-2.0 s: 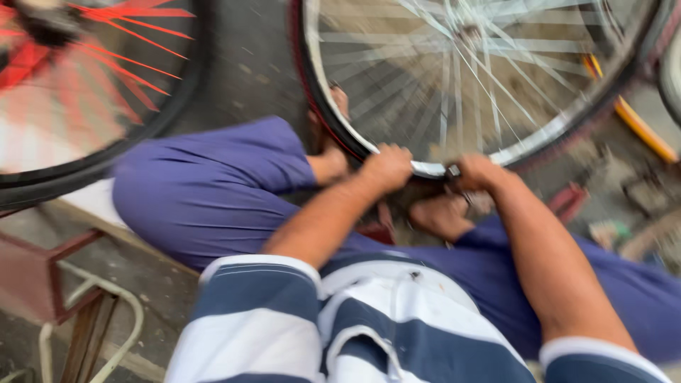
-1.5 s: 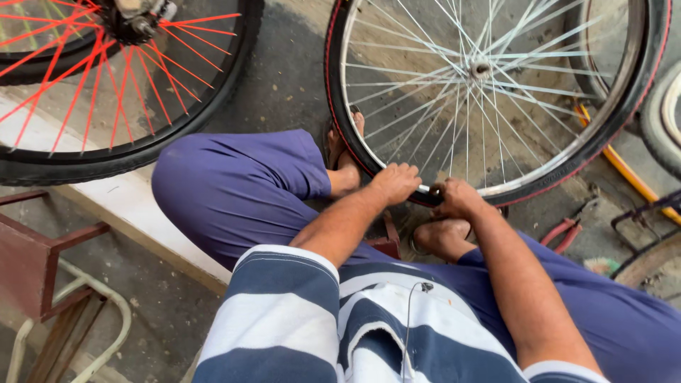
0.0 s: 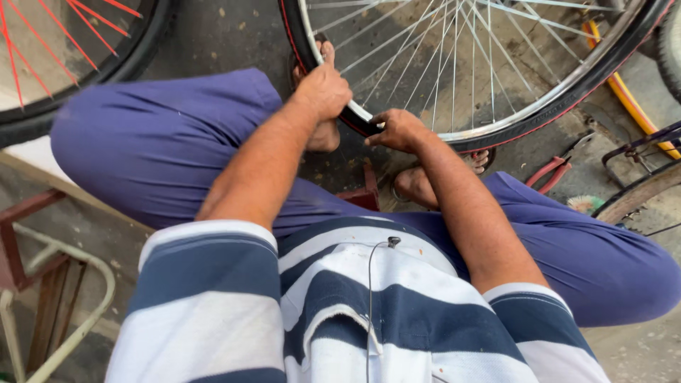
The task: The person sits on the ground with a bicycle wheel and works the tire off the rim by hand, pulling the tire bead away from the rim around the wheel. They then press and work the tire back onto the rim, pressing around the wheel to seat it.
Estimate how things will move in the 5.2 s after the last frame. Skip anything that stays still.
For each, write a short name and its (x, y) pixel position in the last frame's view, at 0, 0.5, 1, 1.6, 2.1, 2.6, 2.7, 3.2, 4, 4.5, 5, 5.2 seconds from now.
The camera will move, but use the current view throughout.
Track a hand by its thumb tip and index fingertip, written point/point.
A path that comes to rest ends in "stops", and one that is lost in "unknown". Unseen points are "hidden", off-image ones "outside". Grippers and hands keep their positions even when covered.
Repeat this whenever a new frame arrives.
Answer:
silver-spoked bicycle wheel with red-striped black tire: (458, 5) outside outside outside outside outside outside outside outside outside stops
left hand: (335, 99)/(330, 96) (314, 77)/(315, 45) outside outside outside outside outside outside outside outside outside outside
right hand: (361, 146)/(365, 120) (376, 131)/(370, 115) (439, 131)/(444, 136) (330, 71)/(332, 55) (311, 56)/(312, 56) (314, 10)/outside (304, 8)/outside outside outside (276, 20)/(289, 8) (287, 44)/(299, 32) (293, 49)/(302, 30)

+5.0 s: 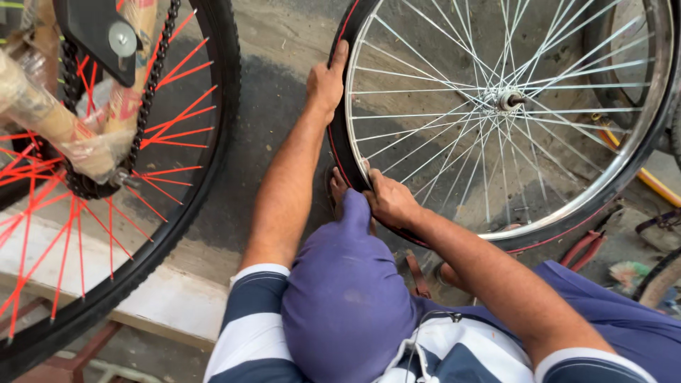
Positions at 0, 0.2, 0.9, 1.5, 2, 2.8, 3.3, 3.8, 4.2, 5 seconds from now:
silver-spoked bicycle wheel with red-striped black tire: (509, 101) (511, 99) (521, 96) (517, 95) (523, 98) (521, 102) (522, 101) (522, 109) stops
left hand: (346, 36)/(353, 70) (354, 28)/(343, 48) (348, 59)/(339, 77) (337, 119)/(353, 143) (362, 134)/(357, 136) (348, 101)/(357, 109) (345, 89)/(357, 97) (372, 80)/(360, 76) (369, 103)/(348, 105) (349, 129)/(361, 152)
right hand: (360, 192)/(368, 177) (366, 195)/(370, 175) (353, 164)/(362, 135) (371, 189)/(365, 186) (386, 185)/(395, 168) (362, 183)/(374, 171) (365, 189)/(376, 175) (367, 196)/(376, 181) (363, 187)/(371, 165) (374, 190)/(373, 172)

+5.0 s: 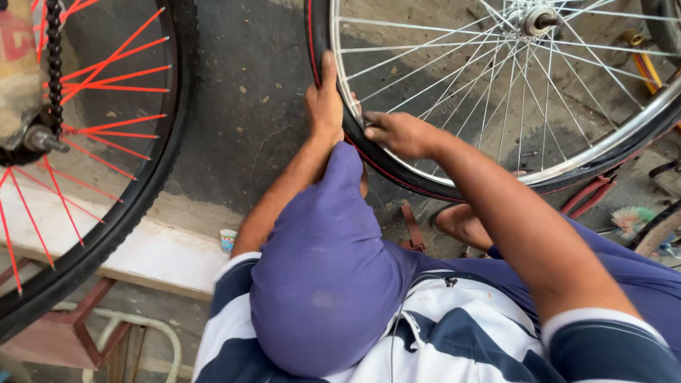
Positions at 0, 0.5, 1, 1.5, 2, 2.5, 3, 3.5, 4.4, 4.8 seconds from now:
silver-spoked bicycle wheel with red-striped black tire: (538, 21) (554, 6) (549, 9) (552, 8) (550, 15) (554, 13) (556, 3) (541, 16) (513, 30) outside
left hand: (327, 58)/(344, 87) (318, 21)/(337, 40) (334, 23)/(349, 62) (333, 39)/(347, 60) (322, 0)/(334, 23) (329, 14)/(344, 50) (331, 39)/(351, 64) (339, 44)/(349, 59) (326, 41)/(344, 60) (329, 62)/(347, 71)
right hand: (357, 132)/(357, 111) (360, 114)/(370, 95) (357, 128)/(364, 99) (369, 131)/(373, 111) (369, 116)/(376, 91) (353, 111)/(364, 100) (365, 131)/(367, 129) (390, 125)/(404, 113) (374, 144)/(374, 139) (396, 146)/(403, 122)

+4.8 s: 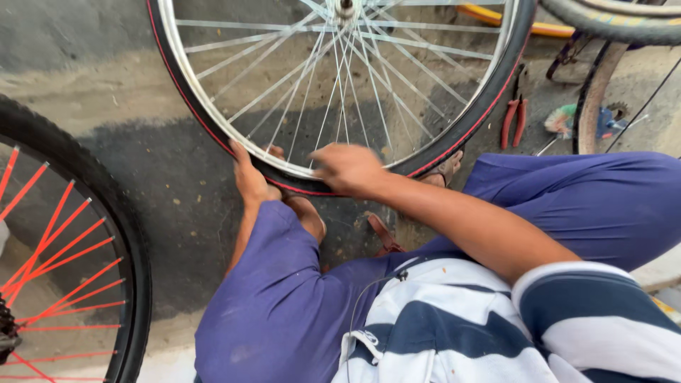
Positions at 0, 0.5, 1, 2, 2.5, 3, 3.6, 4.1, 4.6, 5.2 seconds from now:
silver-spoked bicycle wheel with red-striped black tire: (345, 9) (310, 6) (302, 21) (403, 91) (433, 102) (340, 58) (312, 33) (308, 53) (314, 51) (329, 12)
red-handled screwdriver: hidden hidden hidden (472, 241) (472, 241) hidden hidden hidden hidden (285, 147)
left hand: (225, 140)/(249, 137) (151, 129)/(182, 126) (211, 166)/(204, 156) (440, 210)/(417, 199) (470, 228)/(443, 215) (400, 203)/(370, 194) (268, 162)/(224, 180) (205, 141)/(148, 133) (201, 133)/(151, 127) (231, 134)/(164, 122)
right hand: (314, 175)/(310, 153) (419, 100)/(445, 94) (402, 188)/(416, 156) (495, 236)/(498, 236) (490, 246)/(495, 242) (480, 239)/(482, 235) (493, 261)/(498, 258) (548, 267)/(559, 263) outside (297, 155)/(288, 143)

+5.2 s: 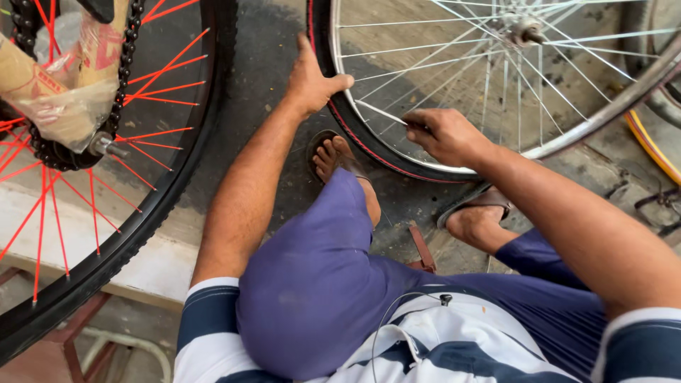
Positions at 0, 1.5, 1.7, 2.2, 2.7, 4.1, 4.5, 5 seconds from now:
silver-spoked bicycle wheel with red-striped black tire: (524, 31) (524, 32) (509, 51) (495, 65) (457, 60) (508, 21) (507, 23) (501, 30)
red-handled screwdriver: (402, 121) (342, 154) (352, 165) (353, 164) (410, 182) (358, 136) (308, 144) (390, 134)
left hand: (353, 78)/(300, 26) (329, 69)/(346, 74) (334, 84)/(346, 86) (347, 93)/(354, 102) (325, 50)/(304, 32) (336, 89)/(322, 52) (314, 58)/(333, 65) (344, 97)/(332, 91)
right hand: (407, 135)/(402, 119) (316, 155)/(321, 126) (340, 174)/(342, 165) (349, 178)/(353, 172) (406, 194)/(409, 176) (350, 134)/(345, 139) (288, 134)/(295, 134) (396, 153)/(390, 129)

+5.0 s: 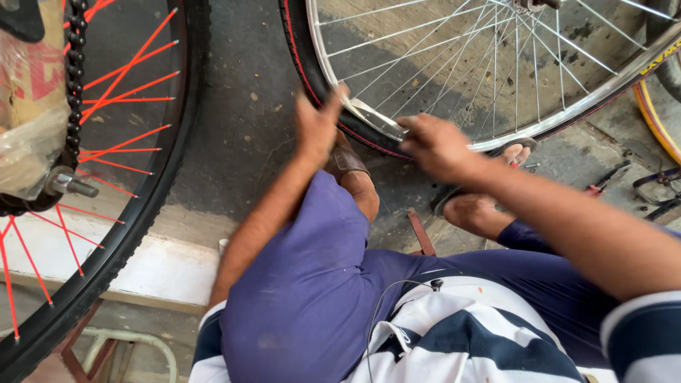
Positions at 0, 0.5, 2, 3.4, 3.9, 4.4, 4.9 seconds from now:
silver-spoked bicycle wheel with red-striped black tire: (524, 4) (522, 9) (498, 3) (499, 12) (487, 35) outside outside
red-handled screwdriver: (396, 126) (404, 110) (392, 111) (325, 152) (412, 175) (402, 175) (402, 175)
left hand: (344, 84)/(329, 75) (364, 115)/(360, 106) (333, 76)/(308, 61) (337, 89)/(332, 69) (309, 82)/(331, 77) (284, 22)/(307, 34) outside/(311, 23)
right hand: (402, 145)/(395, 119) (411, 111)/(411, 108) (400, 136)/(394, 109) (297, 150)/(303, 146) (406, 184)/(409, 171) (357, 113)/(351, 88) (324, 97)/(344, 83)

